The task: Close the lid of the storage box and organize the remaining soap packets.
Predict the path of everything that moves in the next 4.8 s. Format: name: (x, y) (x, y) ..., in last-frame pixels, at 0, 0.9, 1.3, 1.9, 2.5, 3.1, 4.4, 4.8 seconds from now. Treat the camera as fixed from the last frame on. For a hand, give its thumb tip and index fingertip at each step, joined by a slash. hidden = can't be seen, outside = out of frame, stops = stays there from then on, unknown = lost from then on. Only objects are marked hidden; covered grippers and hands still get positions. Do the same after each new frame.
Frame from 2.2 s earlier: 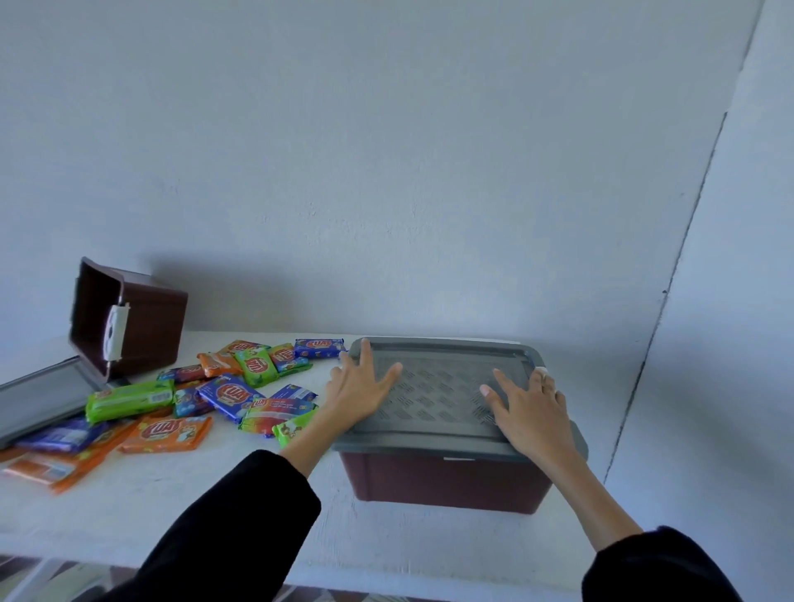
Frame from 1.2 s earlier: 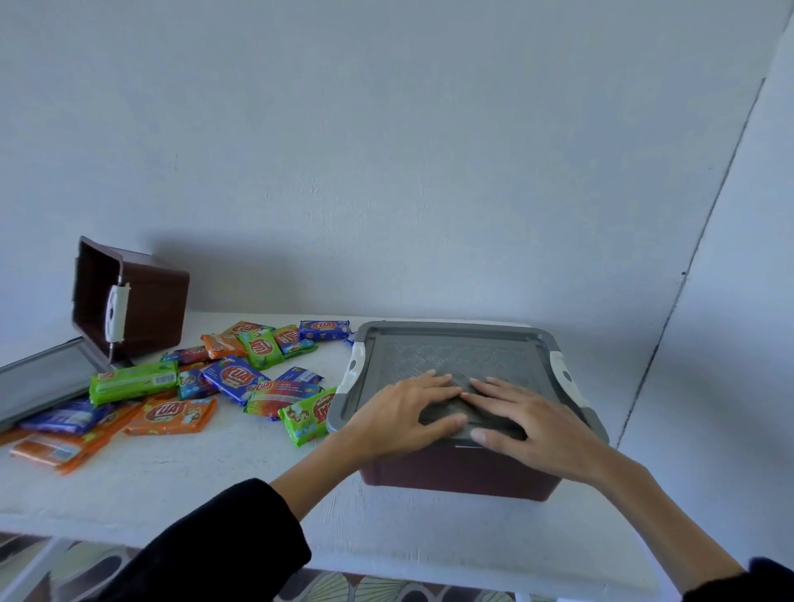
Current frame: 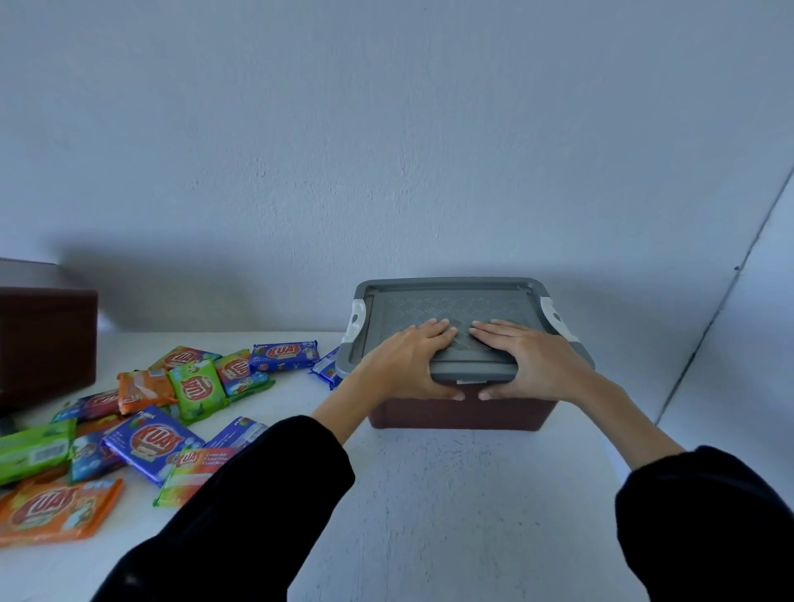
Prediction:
maroon storage box with latched grey lid: (459, 353) (456, 329) (460, 294) stops
open maroon storage box: (43, 341) (43, 341) (43, 341) (43, 341) (43, 341) (43, 341) (65, 321) (130, 375)
left hand: (465, 395)/(457, 321) (457, 358)/(454, 296) (450, 381)/(438, 321) (181, 535)/(176, 473) outside outside outside (27, 313)/(27, 250)
right hand: (472, 395)/(463, 320) (469, 359)/(462, 294) (476, 391)/(485, 323) (248, 530)/(266, 432) outside outside (16, 325)/(31, 286) (32, 417)/(49, 372)

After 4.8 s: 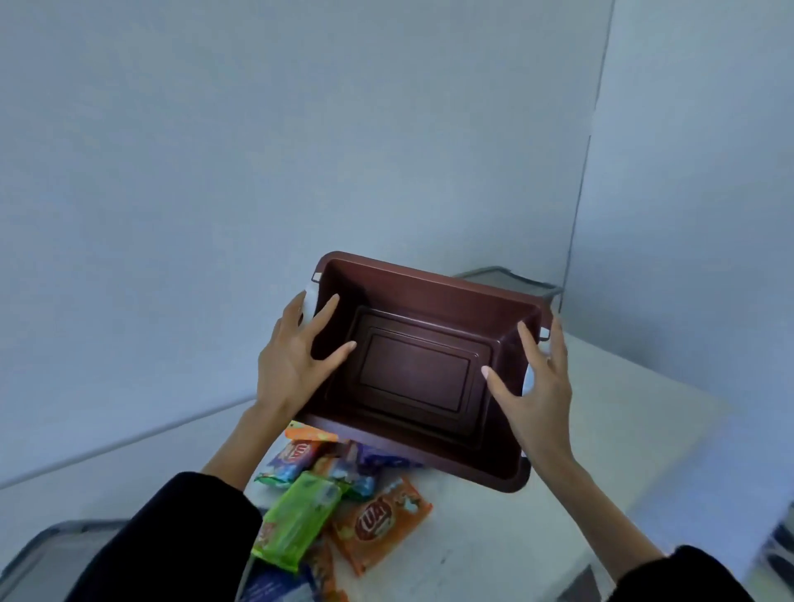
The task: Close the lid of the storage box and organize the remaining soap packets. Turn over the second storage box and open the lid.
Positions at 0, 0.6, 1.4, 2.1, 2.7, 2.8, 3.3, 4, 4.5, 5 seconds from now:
open maroon storage box: (419, 370) (610, 356) (588, 357) (595, 379) (587, 382) (589, 383) (596, 379) (589, 379) stops
grey plastic lid: (56, 559) (56, 559) (56, 559) (56, 559) (56, 559) (56, 559) (56, 559) (56, 559) (56, 559) outside
left hand: (350, 341)/(332, 292) (564, 320)/(549, 284) (564, 329)/(537, 315) (584, 362)/(552, 341) (564, 364)/(539, 342) (567, 364)/(544, 348) (574, 359)/(539, 343) (514, 402)/(474, 375) outside/(188, 577) outside
right hand: (483, 368)/(517, 320) (700, 353)/(735, 310) (644, 321)/(630, 292) (639, 343)/(614, 318) (643, 343)/(621, 323) (645, 340)/(627, 324) (648, 333)/(630, 319) (544, 380)/(508, 345) (328, 549)/(285, 495) outside/(124, 556)

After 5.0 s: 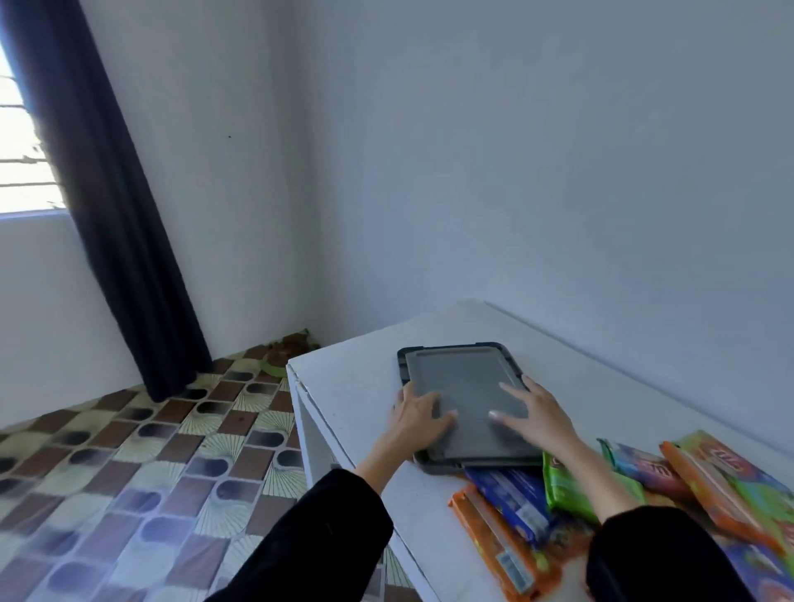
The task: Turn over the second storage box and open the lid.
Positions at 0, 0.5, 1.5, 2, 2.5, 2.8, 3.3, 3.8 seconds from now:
grey plastic lid: (469, 405) (473, 399) outside hidden hidden hidden hidden hidden
left hand: (457, 410)/(440, 396) (458, 395)/(437, 370) outside unknown
right hand: (487, 412)/(501, 379) (487, 404)/(506, 381) outside unknown

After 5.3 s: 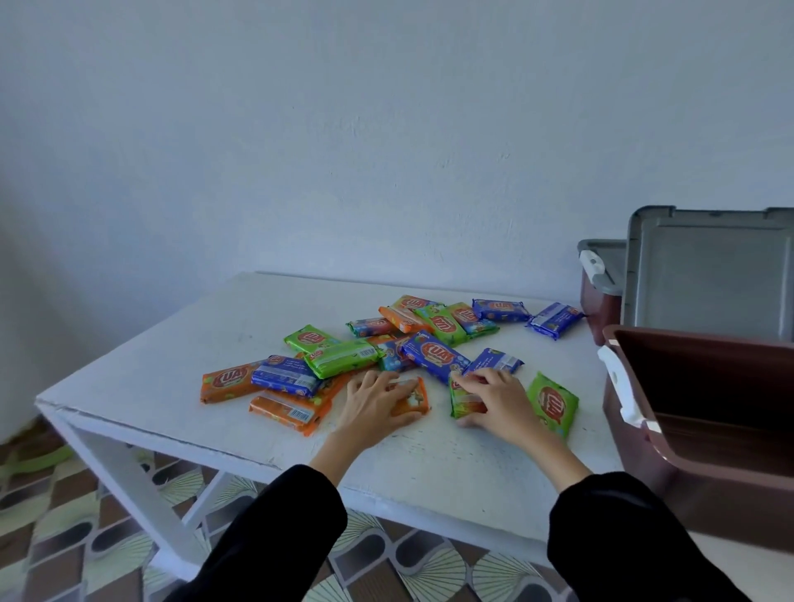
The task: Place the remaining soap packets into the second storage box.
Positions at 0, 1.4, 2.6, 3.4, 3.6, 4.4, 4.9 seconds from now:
orange soap packet: (399, 397) (695, 345) (676, 428) (663, 422) stops
rainbow soap packet: (478, 395) (790, 349) (745, 439) (758, 441) stops
green soap packet: (342, 357) (342, 357) (342, 357) (342, 357) (343, 358) (348, 358) (378, 315)
blue soap packet: (435, 355) (435, 355) (435, 355) (435, 355) (435, 355) (435, 356) (467, 306)
left hand: (418, 409)/(414, 376) (727, 372)/(729, 329) (672, 444)/(711, 407) (649, 349)/(653, 326) (509, 322)/(513, 299) (364, 369)/(368, 334) (394, 331)/(400, 293)
right hand: (453, 420)/(453, 368) (789, 375)/(770, 322) (784, 456)/(723, 407) (695, 343)/(677, 316) (566, 310)/(553, 278) (424, 376)/(418, 332) (461, 328)/(447, 279)

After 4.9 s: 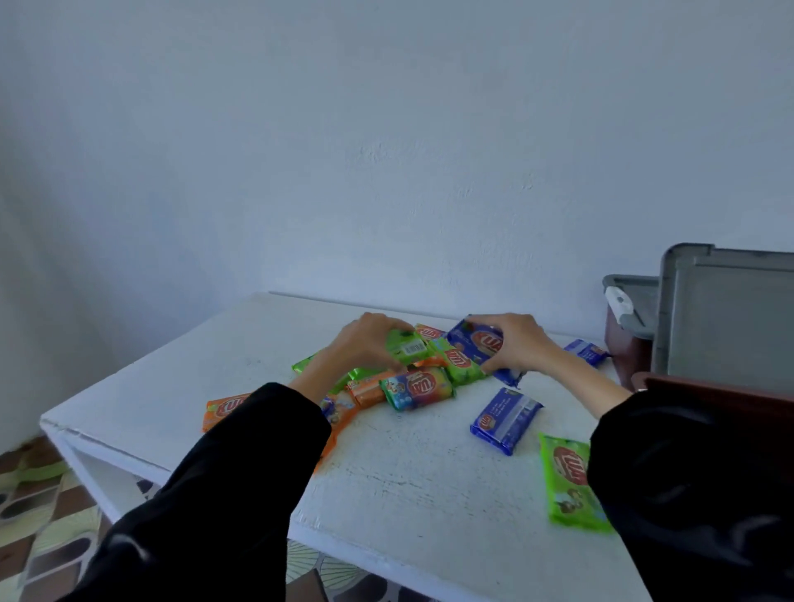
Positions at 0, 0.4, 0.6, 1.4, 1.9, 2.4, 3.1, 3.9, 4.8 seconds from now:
green soap packet: (391, 351) (604, 352) (734, 396) (752, 489) (743, 492) (751, 503) stops
blue soap packet: (486, 346) (720, 365) outside outside outside outside stops
rainbow soap packet: (418, 387) (418, 387) (418, 387) (418, 387) (418, 387) (418, 387) (423, 387) (424, 413) (662, 371)
blue soap packet: (506, 420) (506, 420) (506, 420) (506, 420) (506, 420) (506, 420) (504, 423) (505, 430) outside
left hand: (407, 369)/(415, 327) (601, 381)/(618, 329) (740, 426)/(757, 366) (735, 509)/(756, 452) (741, 518)/(757, 456) (623, 360)/(618, 338) (435, 407)/(426, 364) (440, 428)/(433, 388) (677, 400)/(674, 345)
right hand: (478, 369)/(465, 315) (705, 396)/(658, 316) outside/(763, 363) outside/(793, 458) outside/(791, 461) (661, 384)/(639, 330) (530, 439)/(475, 402) (517, 450)/(467, 412) outside/(730, 332)

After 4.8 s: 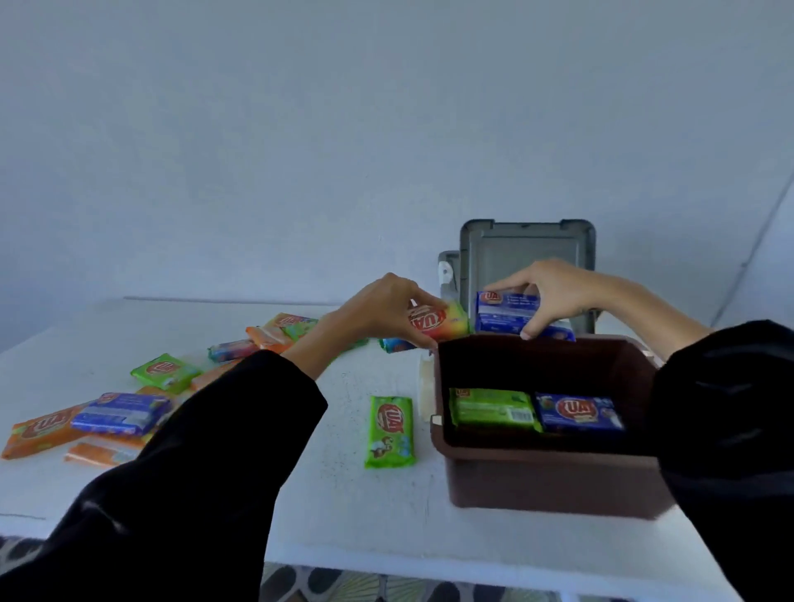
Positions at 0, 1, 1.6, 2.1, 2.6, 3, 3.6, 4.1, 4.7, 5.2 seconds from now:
rainbow soap packet: (426, 324) (501, 399) stops
blue soap packet: (521, 315) (579, 403) (586, 410) stops
orange soap packet: (269, 338) (269, 338) (269, 338) (269, 338) (281, 345) (255, 367) (253, 378) (272, 338) (456, 328) (506, 388)
green soap packet: (301, 330) (301, 330) (301, 330) (301, 330) (307, 338) (308, 345) (305, 356) (337, 302) (547, 323) (596, 391)
left hand: (438, 346)/(445, 303) (509, 415)/(521, 384) (442, 314)/(442, 304) (293, 316)/(288, 295) (296, 348)/(284, 320) (251, 383)/(279, 336) (268, 381)/(258, 348) (282, 348)/(286, 300) (474, 348)/(480, 294) (517, 409)/(533, 360)
right hand: (520, 337)/(483, 288) (587, 420)/(551, 377) (467, 335)/(456, 299) (329, 315)/(324, 280) (301, 368)/(304, 316) (314, 372)/(300, 322) (291, 365)/(291, 337) (322, 314)/(314, 284) (529, 345)/(507, 290) (591, 415)/(549, 366)

